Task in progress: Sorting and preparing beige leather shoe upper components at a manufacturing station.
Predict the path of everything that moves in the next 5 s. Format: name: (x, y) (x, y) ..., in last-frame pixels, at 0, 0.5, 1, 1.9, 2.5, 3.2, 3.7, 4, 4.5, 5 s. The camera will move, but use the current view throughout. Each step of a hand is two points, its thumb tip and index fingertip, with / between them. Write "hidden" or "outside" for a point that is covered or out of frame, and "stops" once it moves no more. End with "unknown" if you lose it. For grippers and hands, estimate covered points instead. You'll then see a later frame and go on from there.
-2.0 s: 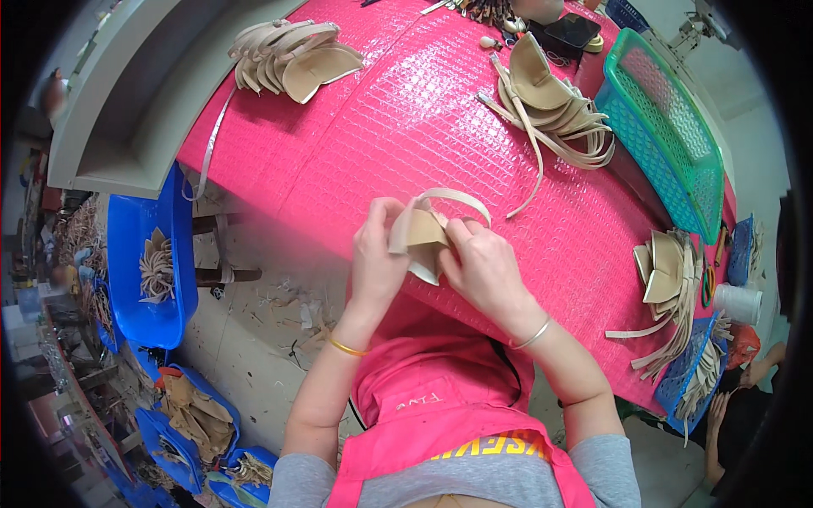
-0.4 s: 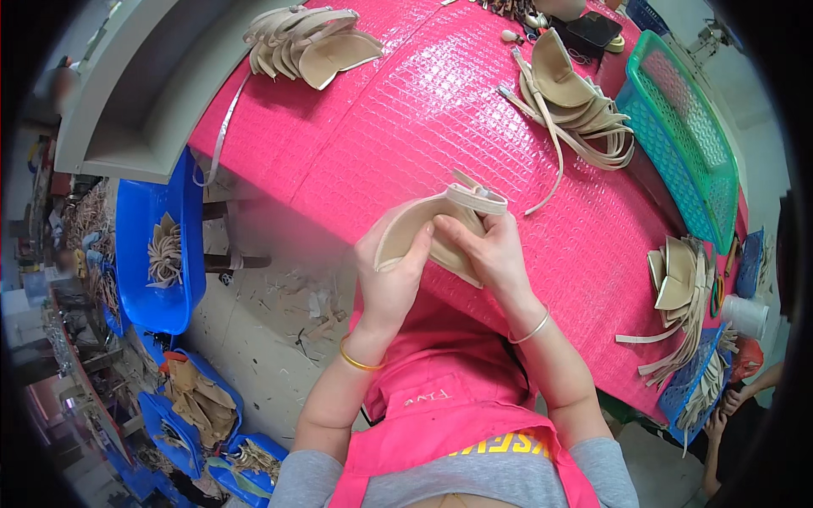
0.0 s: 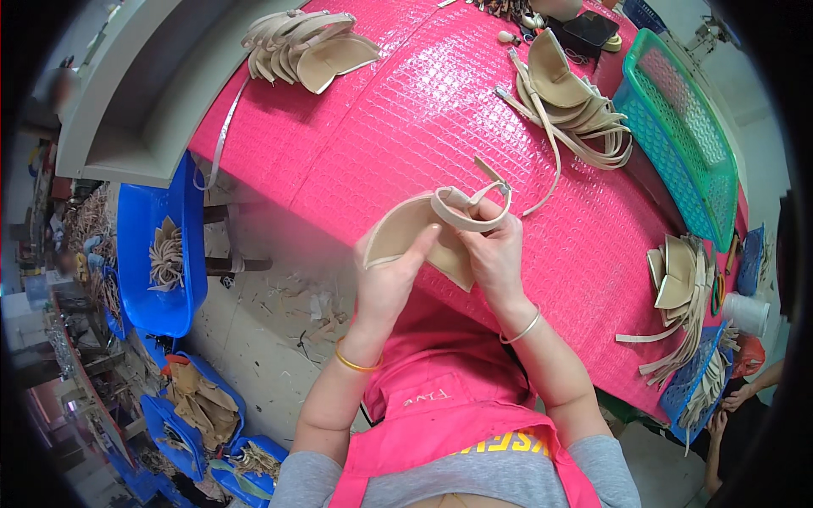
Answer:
beige leather heel piece with strap: (424, 229) (429, 226) (428, 213) (429, 216) (430, 215) (444, 221) (444, 226) (439, 233) (435, 222) (429, 220)
left hand: (431, 227)/(425, 206) (430, 229)/(427, 212) (426, 202)/(426, 202) (421, 240)/(423, 242) (411, 247)/(418, 225) (432, 239)/(424, 213) (447, 246)/(436, 206) (426, 225)/(426, 215) (416, 225)/(414, 211) (410, 213)/(403, 197)
right hand: (449, 215)/(444, 198) (437, 213)/(438, 201) (444, 223)/(434, 210) (435, 256)/(447, 237) (427, 249)/(432, 234) (450, 245)/(454, 218) (446, 268)/(460, 215) (431, 305)/(446, 248) (425, 291)/(422, 255) (465, 254)/(463, 220)

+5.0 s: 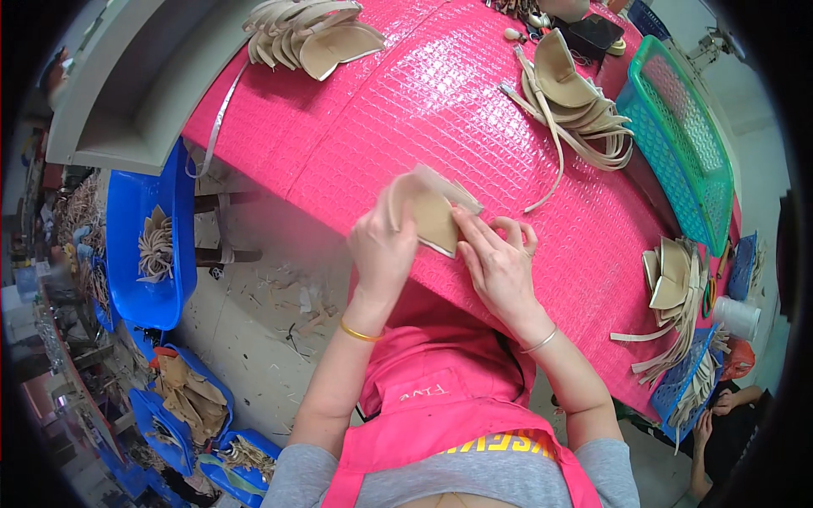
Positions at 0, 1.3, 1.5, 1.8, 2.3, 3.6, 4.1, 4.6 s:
beige leather heel piece with strap: (429, 212) (338, 33) stops
beige leather heel piece with strap: (560, 74) (552, 100) (511, 130) (494, 154) (469, 188) (457, 175) (443, 170) (444, 189)
left hand: (410, 204)/(402, 189) (516, 126)/(520, 147) (474, 98)/(483, 106) (432, 115)/(434, 108) (436, 142)/(446, 131) (434, 179)/(460, 187) (431, 167)/(452, 184) (431, 198)/(450, 223)
right hand: (465, 248)/(463, 214) (541, 173)/(545, 139) (524, 269)/(519, 224) (539, 308)/(542, 288) (465, 173)/(449, 177) (459, 216)/(448, 202) (458, 253)/(458, 248) (464, 180)/(461, 176)

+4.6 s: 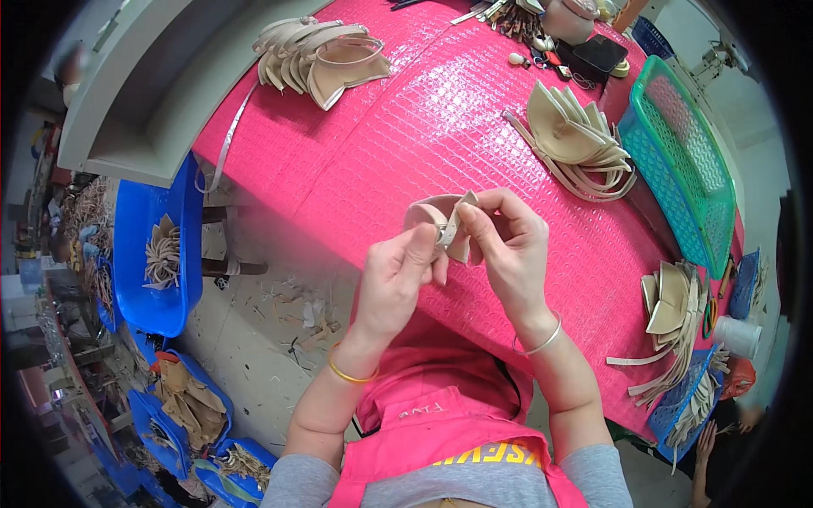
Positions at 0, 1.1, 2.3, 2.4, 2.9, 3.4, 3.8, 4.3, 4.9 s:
beige leather heel piece with strap: (445, 221) (442, 229) (356, 77) (370, 90) (370, 90) (357, 83) (371, 86) stops
beige leather heel piece with strap: (560, 127) (560, 127) (560, 127) (560, 127) (540, 182) (533, 191) (517, 213) (481, 193) (476, 187)
left hand: (432, 231)/(449, 253) (421, 247)/(427, 210) (357, 135)/(367, 106) (368, 187)/(379, 162) (515, 163)/(508, 150) (336, 102)/(329, 107) (476, 198)/(470, 220) (436, 158)/(433, 133) (426, 164)/(438, 159)
right hand: (464, 213)/(461, 208) (453, 241)/(454, 253) (401, 80)/(406, 66) (436, 96)/(437, 82) (537, 217)/(540, 203) (534, 240)/(533, 227) (502, 262)/(497, 246) (485, 362)/(460, 334) (445, 192)/(432, 199)

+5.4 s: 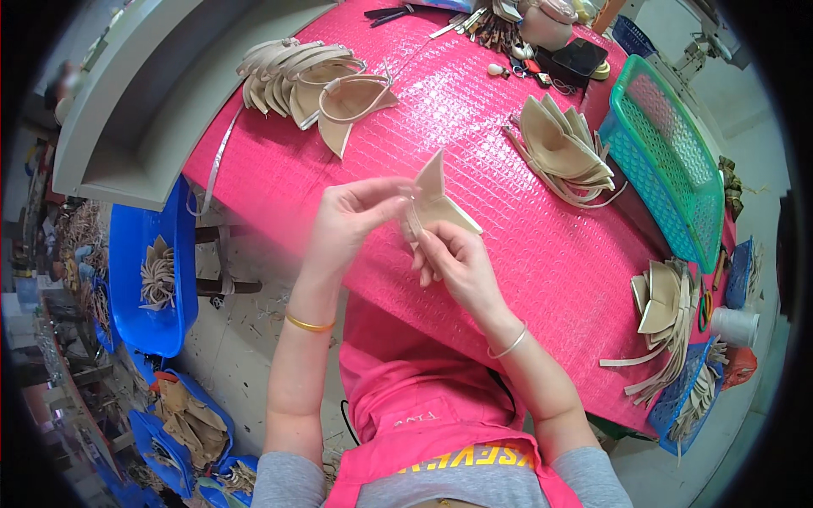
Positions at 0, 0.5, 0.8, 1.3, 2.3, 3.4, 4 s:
beige leather heel piece with strap: (437, 206) (424, 205) (428, 204) (437, 209) (423, 238) (426, 270) (406, 258)
left hand: (395, 194)/(401, 175) (401, 220)/(410, 211) (410, 216)/(438, 207) (423, 220)/(443, 223) (410, 256)/(426, 248) (411, 264)/(411, 250) (397, 233)/(404, 218)
right hand: (418, 230)/(410, 244) (430, 241)/(431, 223) (440, 235)/(426, 219) (448, 284)/(449, 290) (451, 240)/(435, 227) (440, 231)/(427, 231) (446, 218)/(439, 195)

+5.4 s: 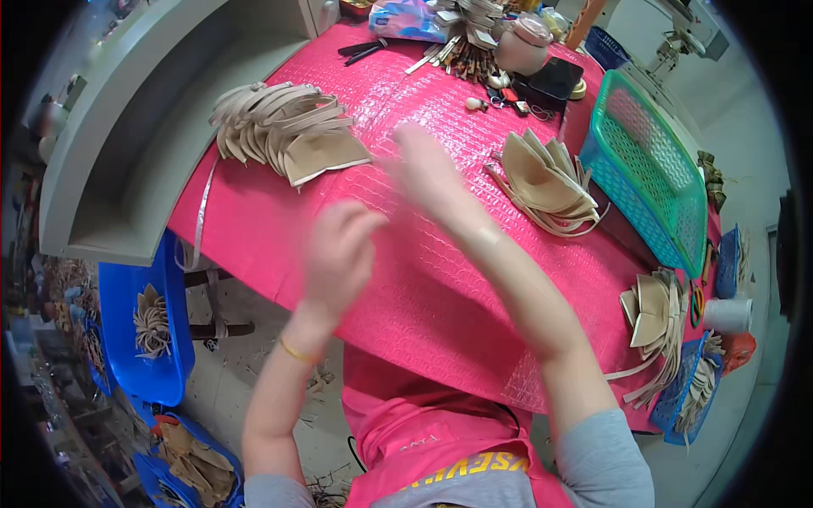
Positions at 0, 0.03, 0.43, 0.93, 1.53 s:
beige leather heel piece with strap: (537, 178) (537, 178) (524, 228) (467, 264) (447, 261)
left hand: (358, 220)/(381, 205) (372, 247)/(394, 233) (503, 206)/(504, 202) (412, 218)/(409, 193) (404, 243)/(413, 228)
right hand: (396, 162)/(408, 146) (421, 177)/(430, 159) (526, 265)/(526, 251) (483, 361)/(477, 344) (430, 261)/(422, 264)

